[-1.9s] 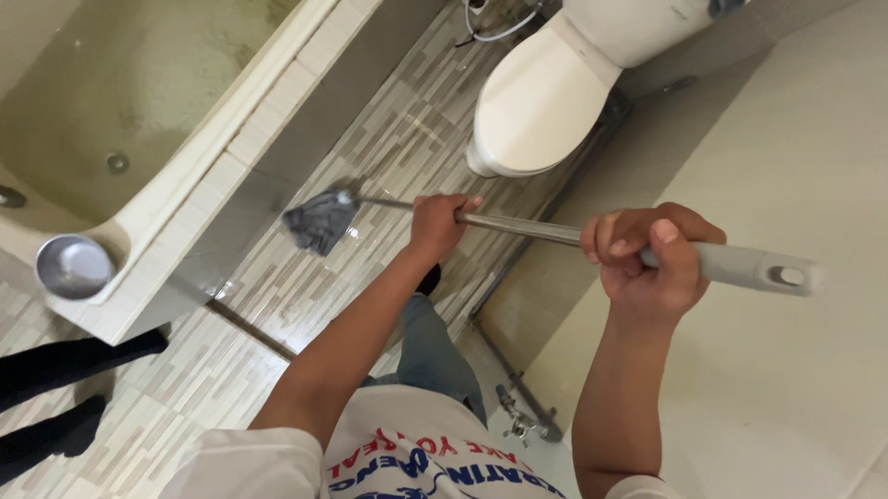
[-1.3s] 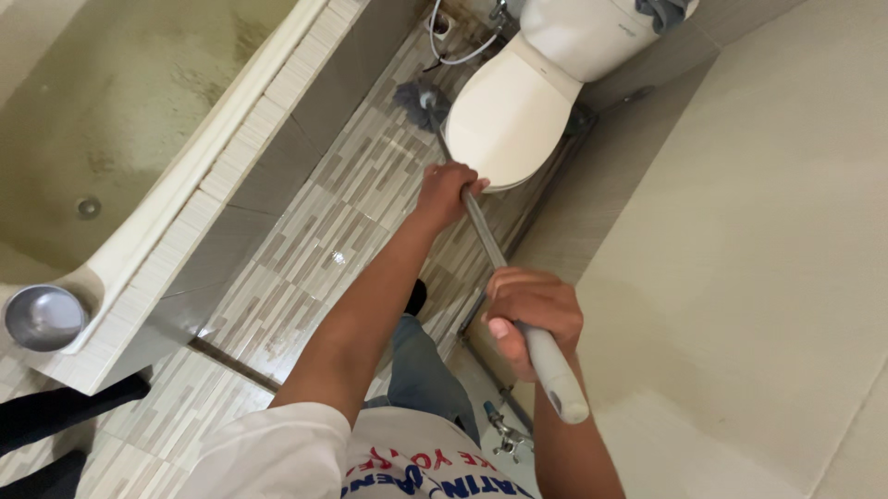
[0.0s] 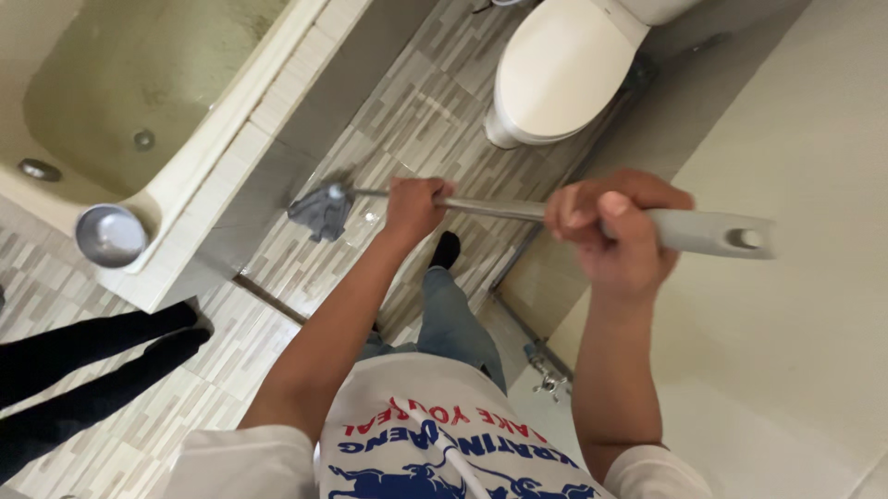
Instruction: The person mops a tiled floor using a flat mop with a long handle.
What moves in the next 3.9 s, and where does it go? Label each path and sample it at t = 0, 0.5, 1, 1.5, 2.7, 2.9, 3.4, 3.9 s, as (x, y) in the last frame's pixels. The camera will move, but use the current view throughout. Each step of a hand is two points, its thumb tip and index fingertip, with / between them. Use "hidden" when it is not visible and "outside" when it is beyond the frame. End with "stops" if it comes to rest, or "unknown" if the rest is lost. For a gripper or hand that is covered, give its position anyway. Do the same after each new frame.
long-handled mop with gray head: (465, 205) (553, 122) (462, 238) (372, 335) (513, 176) (464, 210) (347, 328) (453, 230)
left hand: (451, 188)/(437, 203) (557, 98)/(530, 118) (466, 200)/(456, 208) (385, 288)/(368, 305) (536, 144)/(513, 153) (482, 177)/(466, 184) (375, 289)/(355, 298) (457, 212)/(443, 221)
right hand: (614, 203)/(584, 222) (640, 196)/(624, 208) (503, 347)/(510, 347) (443, 428)/(437, 423) (526, 279)/(524, 289) (468, 293)/(478, 306) (390, 430)/(391, 410) (660, 227)/(612, 258)

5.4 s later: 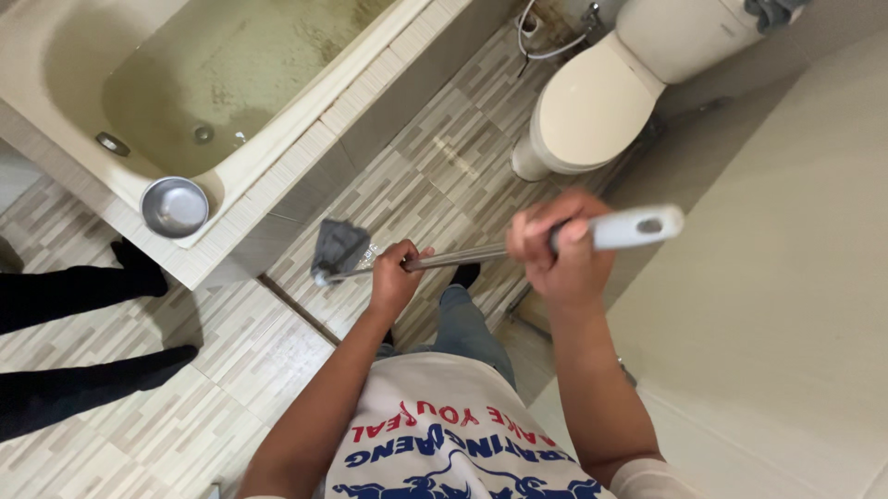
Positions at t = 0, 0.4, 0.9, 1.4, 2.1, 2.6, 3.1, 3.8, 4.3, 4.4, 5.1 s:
long-handled mop with gray head: (433, 261) (480, 188) (559, 117) (500, 201) (473, 202) (606, 121) (526, 198) (424, 279) (550, 164) (566, 144) (507, 218)
left hand: (429, 249)/(409, 265) (473, 184)/(464, 200) (559, 116)/(539, 129) (495, 206)/(487, 210) (461, 204)/(455, 210) (591, 126)/(570, 142) (519, 190)/(506, 199) (422, 266)/(412, 282) (537, 162)/(520, 180) (553, 144)/(533, 158) (501, 210)/(476, 219)
right hand: (588, 231)/(541, 232) (673, 120)/(626, 135) (623, 110)/(613, 140) (617, 210)/(593, 219) (650, 158)/(633, 177) (805, 138)/(751, 152) (615, 232)/(608, 244) (524, 286)/(515, 300) (698, 168)/(673, 182) (674, 154)/(665, 174) (585, 249)/(573, 257)

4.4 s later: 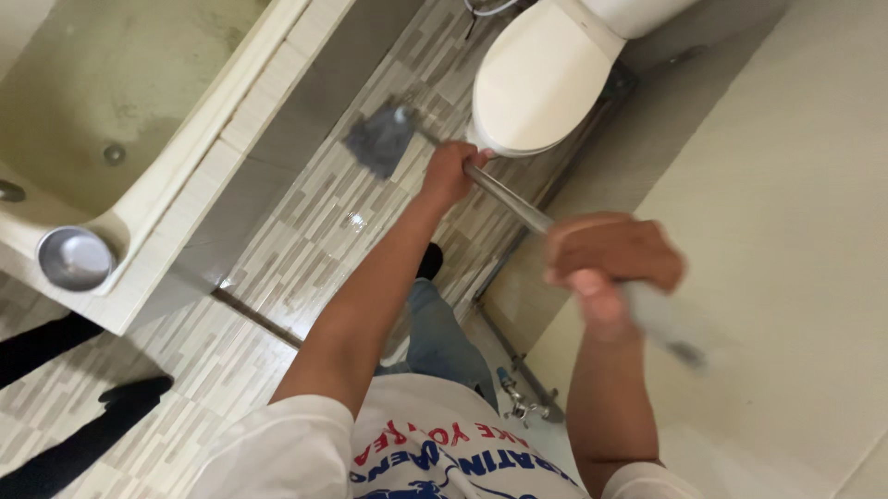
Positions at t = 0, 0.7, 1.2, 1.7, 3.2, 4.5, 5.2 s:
long-handled mop with gray head: (487, 182) (420, 286) (316, 376) (469, 240) (378, 330) (399, 348) (424, 299)
left hand: (491, 153)/(471, 170) (435, 241)/(408, 253) (334, 324)/(327, 340) (458, 212)/(447, 227) (382, 292)/(387, 285) (419, 284)/(397, 296) (428, 246)/(417, 258)
right hand: (582, 274)/(579, 283) (460, 431)/(465, 404) (355, 459)/(354, 455) (616, 299)/(582, 301) (492, 414)/(473, 412) outside (541, 446)/(523, 430)

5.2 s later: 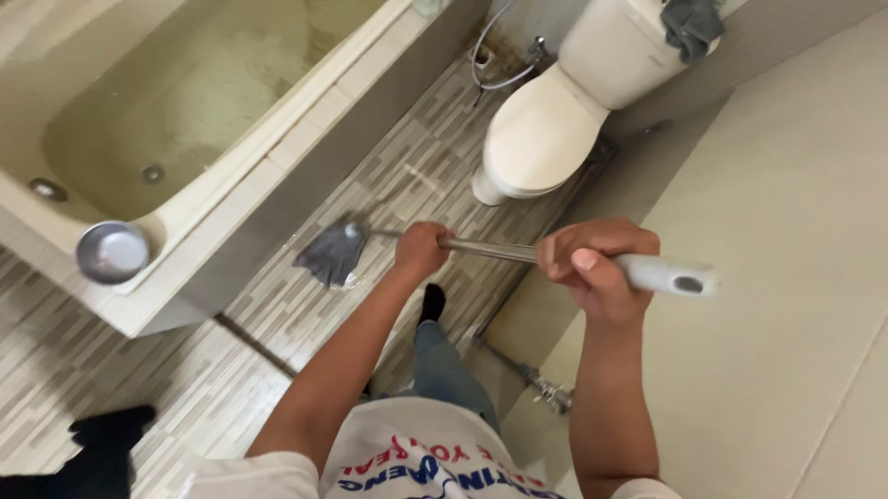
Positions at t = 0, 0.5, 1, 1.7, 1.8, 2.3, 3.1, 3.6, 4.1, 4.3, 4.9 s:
long-handled mop with gray head: (465, 245) (503, 155) (462, 265) (385, 320) (402, 300) (530, 184) (471, 267) (389, 338) (512, 239) (552, 186) (485, 269)
left hand: (455, 232)/(444, 244) (504, 155)/(487, 164) (466, 249)/(454, 254) (379, 303)/(370, 320) (393, 289)/(385, 305) (505, 185)/(495, 195) (466, 244)/(455, 250) (384, 310)/(373, 326) (486, 232)/(474, 247) (526, 183)/(510, 199) (491, 248)/(475, 254)
right hand: (586, 256)/(568, 269) (500, 197)/(523, 203) (476, 346)/(494, 352) (470, 327)/(469, 337) (506, 300)/(500, 311) (656, 191)/(643, 213) (512, 386)/(524, 388) (460, 393)/(461, 397) (655, 249)/(635, 268) (674, 219)/(662, 241) (484, 367)/(509, 373)

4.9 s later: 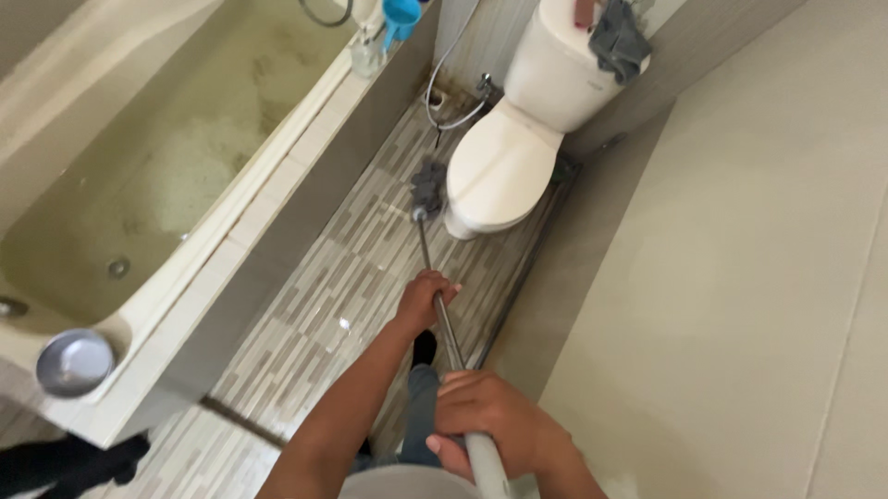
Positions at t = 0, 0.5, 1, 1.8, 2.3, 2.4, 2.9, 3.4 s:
long-handled mop with gray head: (444, 319) (369, 406) (404, 310) (473, 231) (411, 351) (395, 379) (402, 324) (489, 190)
left hand: (457, 288)/(442, 297) (391, 365)/(376, 384) (398, 293)/(392, 309) (478, 212)/(465, 221) (424, 313)/(402, 331) (411, 338)/(388, 360) (399, 301)/(392, 325) (485, 179)/(472, 199)
right hand: (434, 442)/(460, 444) outside (497, 320)/(494, 335) (484, 307)/(502, 314) outside/(485, 497) outside (528, 330)/(505, 343) (546, 230)/(544, 246)

